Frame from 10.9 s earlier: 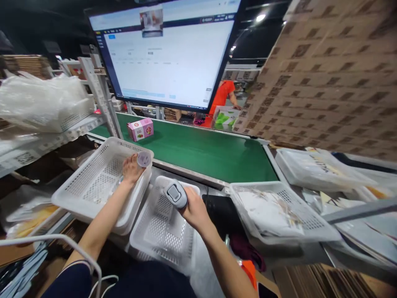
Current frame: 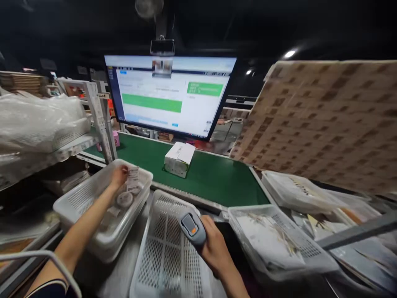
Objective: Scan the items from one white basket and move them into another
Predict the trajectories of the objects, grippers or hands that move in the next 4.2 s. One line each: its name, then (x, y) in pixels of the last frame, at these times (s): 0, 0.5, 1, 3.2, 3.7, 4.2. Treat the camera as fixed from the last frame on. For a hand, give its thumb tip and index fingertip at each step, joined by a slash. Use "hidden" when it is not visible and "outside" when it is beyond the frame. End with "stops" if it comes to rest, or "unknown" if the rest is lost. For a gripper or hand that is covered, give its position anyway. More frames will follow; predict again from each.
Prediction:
grey handheld barcode scanner: (193, 228) (184, 254) (178, 238) outside (380, 176) (193, 233)
white perforated plastic basket: (171, 251) (171, 251) (171, 251) (171, 251) (171, 251) (174, 266)
round white container: (135, 188) (135, 188) (148, 181) (184, 227) stops
left hand: (128, 173)/(128, 174) (139, 196)/(143, 187) (138, 186)/(135, 175) unknown
right hand: (195, 237)/(188, 226) (198, 268)/(187, 254) (191, 251)/(181, 238) (365, 180)/(357, 183) (367, 161)/(368, 166) (196, 245)/(197, 238)

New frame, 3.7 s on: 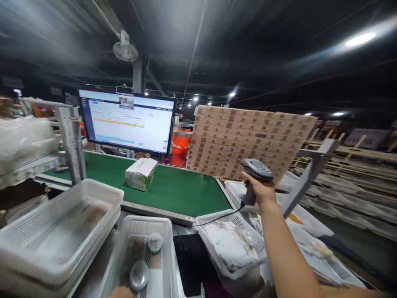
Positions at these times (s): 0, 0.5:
grey handheld barcode scanner: (256, 172) (159, 247)
white perforated plastic basket: (143, 261) (134, 285)
right hand: (248, 164)/(252, 167) (162, 259)/(163, 252)

